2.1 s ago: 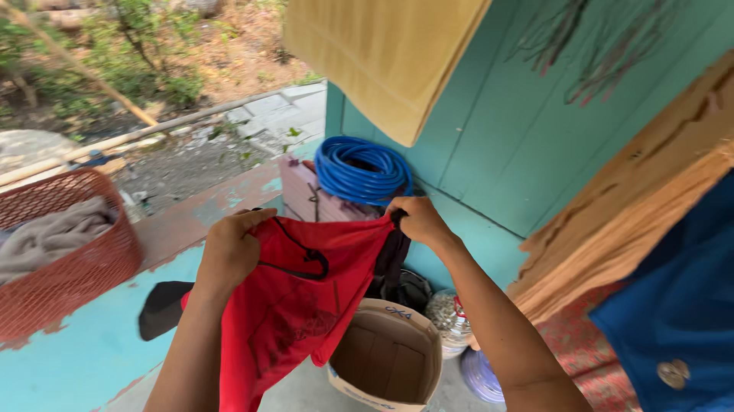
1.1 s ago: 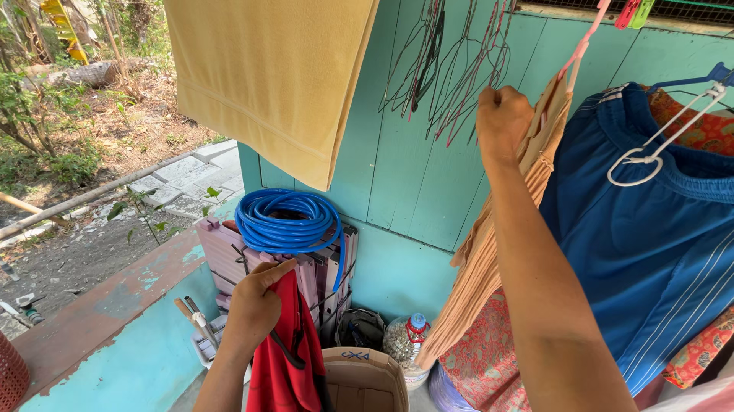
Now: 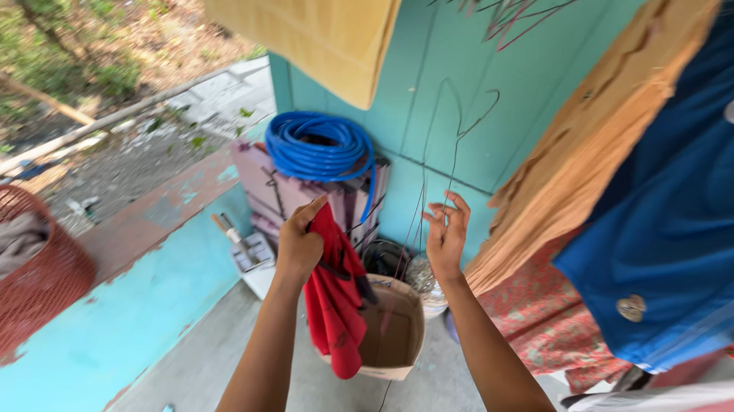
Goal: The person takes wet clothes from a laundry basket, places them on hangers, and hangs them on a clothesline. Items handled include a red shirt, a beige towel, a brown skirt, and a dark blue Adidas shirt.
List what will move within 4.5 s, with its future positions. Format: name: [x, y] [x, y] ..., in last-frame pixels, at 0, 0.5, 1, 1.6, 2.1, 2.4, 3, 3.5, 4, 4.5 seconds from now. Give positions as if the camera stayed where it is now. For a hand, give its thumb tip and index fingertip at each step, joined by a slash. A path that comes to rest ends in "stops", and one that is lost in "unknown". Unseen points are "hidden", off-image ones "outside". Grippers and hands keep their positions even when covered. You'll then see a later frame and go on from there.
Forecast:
red shirt with black sleeves: [336, 292] [285, 316] [175, 341] [195, 365] [202, 359] [207, 314] [230, 306] [282, 279] [378, 260] [496, 293]
dark wire hanger: [444, 189] [387, 213] [305, 253] [157, 300] [185, 293] [201, 245] [237, 214] [292, 198] [411, 200] [535, 233]
left hand: [312, 244]/[325, 199] [243, 274]/[252, 227] [192, 275]/[204, 242] [103, 276]/[102, 276] [162, 283]/[155, 283] [174, 275]/[149, 263] [130, 270]/[116, 252] [189, 212]/[191, 211] [327, 182]/[334, 175] [473, 183]/[473, 180]
right hand: [438, 213]/[437, 212] [403, 237]/[395, 236] [329, 220]/[322, 219] [236, 313]/[220, 315] [212, 267]/[219, 264] [152, 200]/[150, 211] [214, 120]/[212, 135] [358, 210]/[343, 161] [510, 248]/[501, 233] [643, 315]/[660, 291]

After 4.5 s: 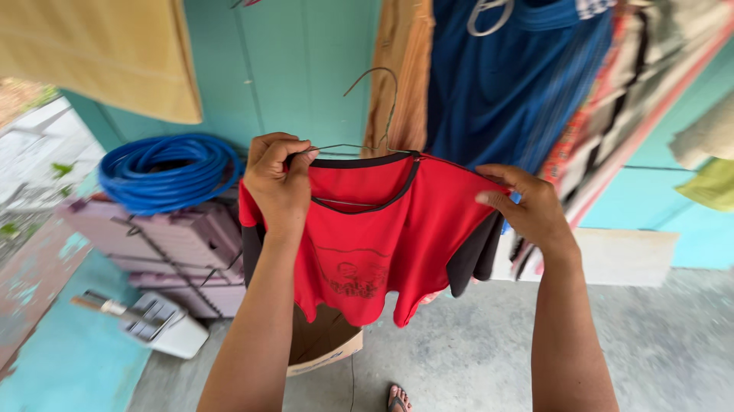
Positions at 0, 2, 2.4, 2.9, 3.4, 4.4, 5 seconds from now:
left hand: [309, 149]/[304, 145] [168, 315]/[156, 297] outside outside outside outside outside
right hand: [481, 195]/[484, 170] [252, 204]/[246, 205] outside outside outside outside outside

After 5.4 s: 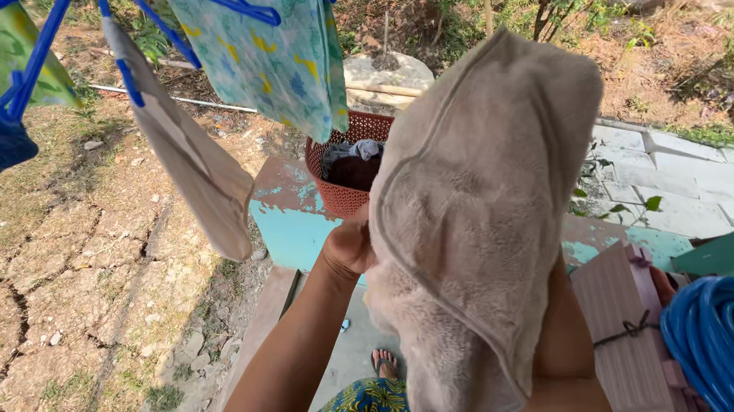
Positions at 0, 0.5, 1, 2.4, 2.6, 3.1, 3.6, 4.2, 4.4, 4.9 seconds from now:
beige towel: [476, 217] [437, 337] [431, 333] [447, 380] [473, 410] [648, 391] outside hidden hidden outside
left hand: [382, 226]/[420, 189] [425, 282]/[441, 272] [350, 245]/[364, 225] [299, 240]/[308, 241] [463, 280]/[466, 283] outside/[529, 398] outside unknown
right hand: [512, 173]/[495, 154] [547, 275]/[509, 247] [545, 302]/[556, 291] [662, 306]/[673, 295] [553, 355]/[619, 289] outside outside unknown

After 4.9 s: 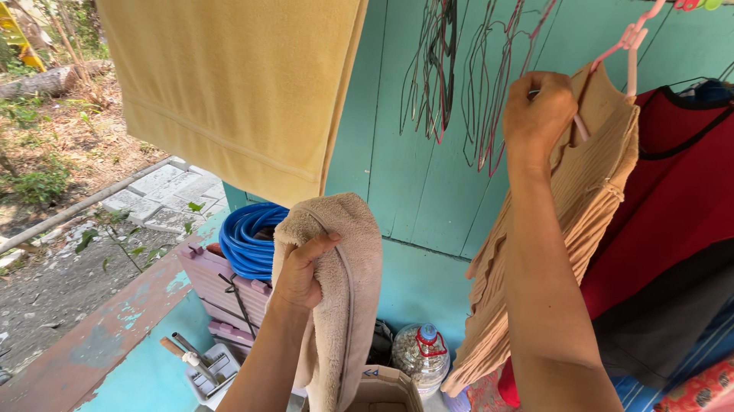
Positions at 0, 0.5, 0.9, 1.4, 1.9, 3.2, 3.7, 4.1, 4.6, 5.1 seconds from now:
beige towel: [335, 286] [355, 271] [367, 297] [290, 338] outside outside outside outside outside outside
pale wire hanger: hidden [531, 90] [505, 171] [387, 273] [292, 323] outside outside outside outside outside
left hand: [336, 239]/[338, 211] [363, 241]/[365, 214] [366, 254]/[369, 227] [266, 295]/[276, 274] [119, 384]/[135, 366] outside outside outside outside outside
right hand: [525, 81]/[524, 86] [524, 90]/[530, 85] [475, 208]/[482, 205] [379, 305]/[369, 297] [264, 307]/[257, 295] outside outside [15, 404]/[15, 408] [13, 406]/outside outside

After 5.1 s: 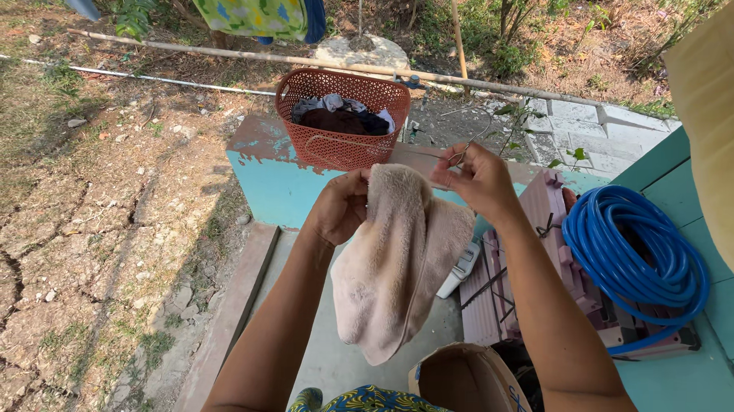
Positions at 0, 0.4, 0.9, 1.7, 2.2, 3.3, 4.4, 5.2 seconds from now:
beige towel: [396, 257] [380, 232] [415, 243] [406, 197] [378, 213] [397, 194] [393, 153] [432, 198]
pale wire hanger: [422, 169] [419, 169] [443, 168] [458, 75] [417, 127] [437, 72] hidden [498, 97]
left hand: [369, 178]/[383, 176] [373, 180]/[370, 170] [345, 174]/[334, 152] [365, 93]/[358, 119] [381, 129]/[372, 147] [346, 80]/[319, 111] outside/[248, 14] [406, 81]/[358, 101]
right hand: [435, 176]/[443, 156] [427, 191]/[426, 159] [475, 137]/[472, 147] [485, 140]/[502, 128] [454, 152]/[472, 142] [553, 125]/[552, 120] [480, 238]/[482, 236] [514, 122]/[516, 118]

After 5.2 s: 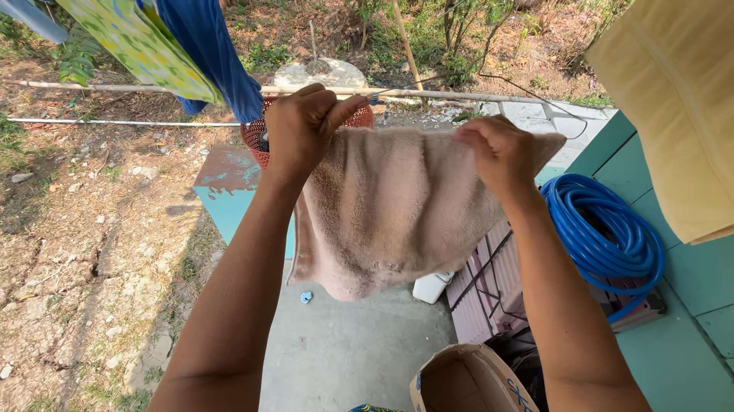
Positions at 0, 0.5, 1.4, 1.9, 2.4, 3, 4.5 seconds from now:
beige towel: [401, 206] [418, 216] [441, 226] [521, 241] [712, 378] outside [447, 262]
pale wire hanger: [447, 105] [473, 108] [492, 134] [588, 184] outside outside [502, 157]
left hand: [360, 99]/[317, 123] [377, 97]/[344, 115] [382, 136]/[365, 92] [644, 167]/[623, 171] outside outside [551, 120]/[524, 123]
right hand: [467, 127]/[468, 123] [509, 104]/[527, 88] [492, 92]/[491, 101] [638, 162]/[630, 163] unknown

